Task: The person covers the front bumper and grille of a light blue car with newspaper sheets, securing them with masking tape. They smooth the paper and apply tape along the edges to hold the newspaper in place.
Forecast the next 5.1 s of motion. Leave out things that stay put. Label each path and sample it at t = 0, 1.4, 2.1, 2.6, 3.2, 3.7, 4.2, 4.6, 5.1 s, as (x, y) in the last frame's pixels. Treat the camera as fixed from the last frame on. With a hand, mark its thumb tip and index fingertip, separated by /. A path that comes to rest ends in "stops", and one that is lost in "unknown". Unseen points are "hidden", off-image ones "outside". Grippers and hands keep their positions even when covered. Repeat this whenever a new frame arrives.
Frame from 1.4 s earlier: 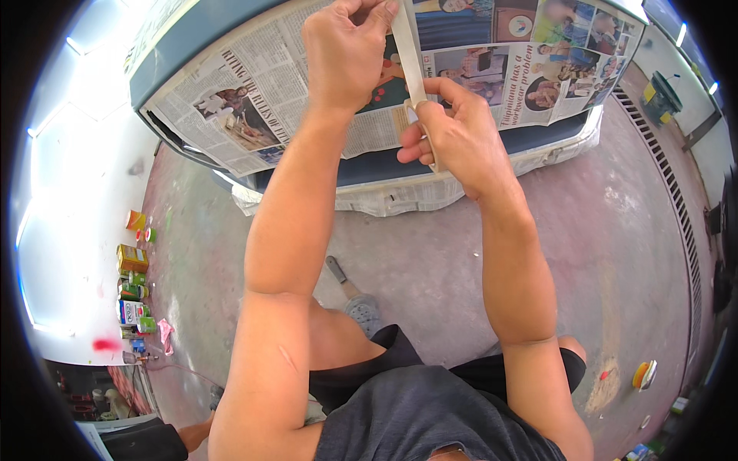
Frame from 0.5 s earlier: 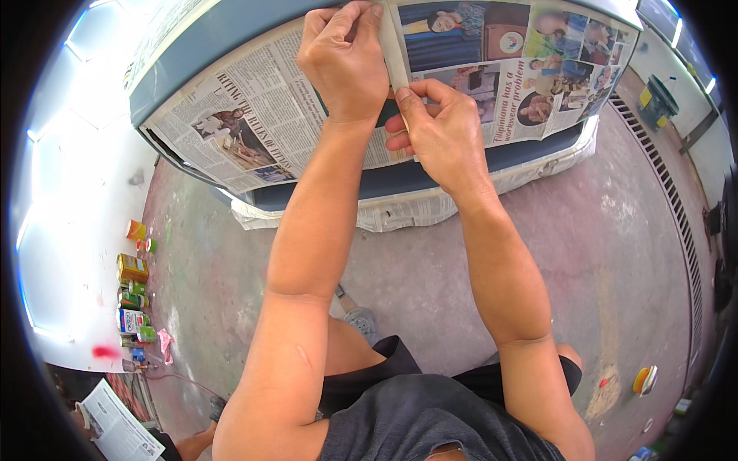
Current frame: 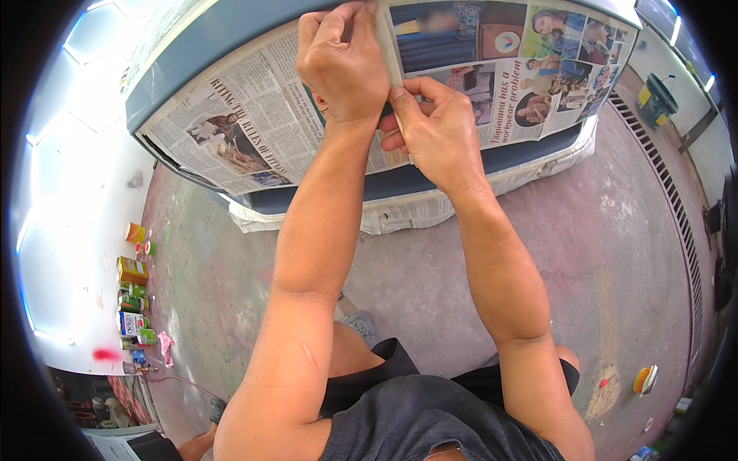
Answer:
roll of cream masking tape: (404, 129) (425, 196) (411, 178) (413, 174) (410, 185) (415, 184) (415, 182) (417, 197) (419, 212)
left hand: (373, 7)/(360, 6) (371, 7)/(351, 21) (375, 17)/(346, 25) (384, 42)/(368, 29) (373, 15)/(359, 13) (377, 13)/(359, 11) (376, 8)/(351, 18) (373, 9)/(345, 22) (359, 13)/(336, 22)
right hand: (398, 92)/(386, 101) (414, 205)/(428, 166) (404, 172)/(406, 150) (409, 175)/(413, 144) (403, 187)/(407, 152) (402, 184)/(407, 151) (404, 181)/(411, 148) (406, 197)/(417, 158) (403, 216)/(422, 163)

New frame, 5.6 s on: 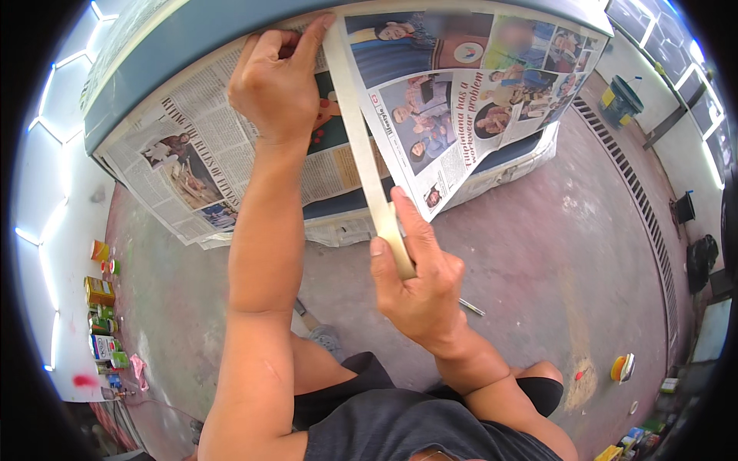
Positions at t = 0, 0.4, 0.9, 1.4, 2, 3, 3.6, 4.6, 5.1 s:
roll of cream masking tape: (400, 240) (424, 226) (441, 243) (396, 208) (393, 202) (377, 183) (374, 174) (375, 182) (383, 189)
left hand: (326, 24)/(300, 41) (336, 30)/(310, 47) (359, 95)/(330, 61) (345, 90)/(329, 54) (331, 86)/(349, 55) (323, 125)/(355, 82) (328, 142)/(358, 103) (336, 166)/(360, 128) (345, 196)/(366, 175)
right hand: (381, 241)/(402, 188) (405, 224)/(426, 171) (422, 241)/(442, 180) (385, 206)/(382, 175) (378, 197)/(378, 177) (367, 174)/(367, 157) (364, 163)/(363, 149) (366, 187)/(383, 141) (375, 190)/(395, 148)

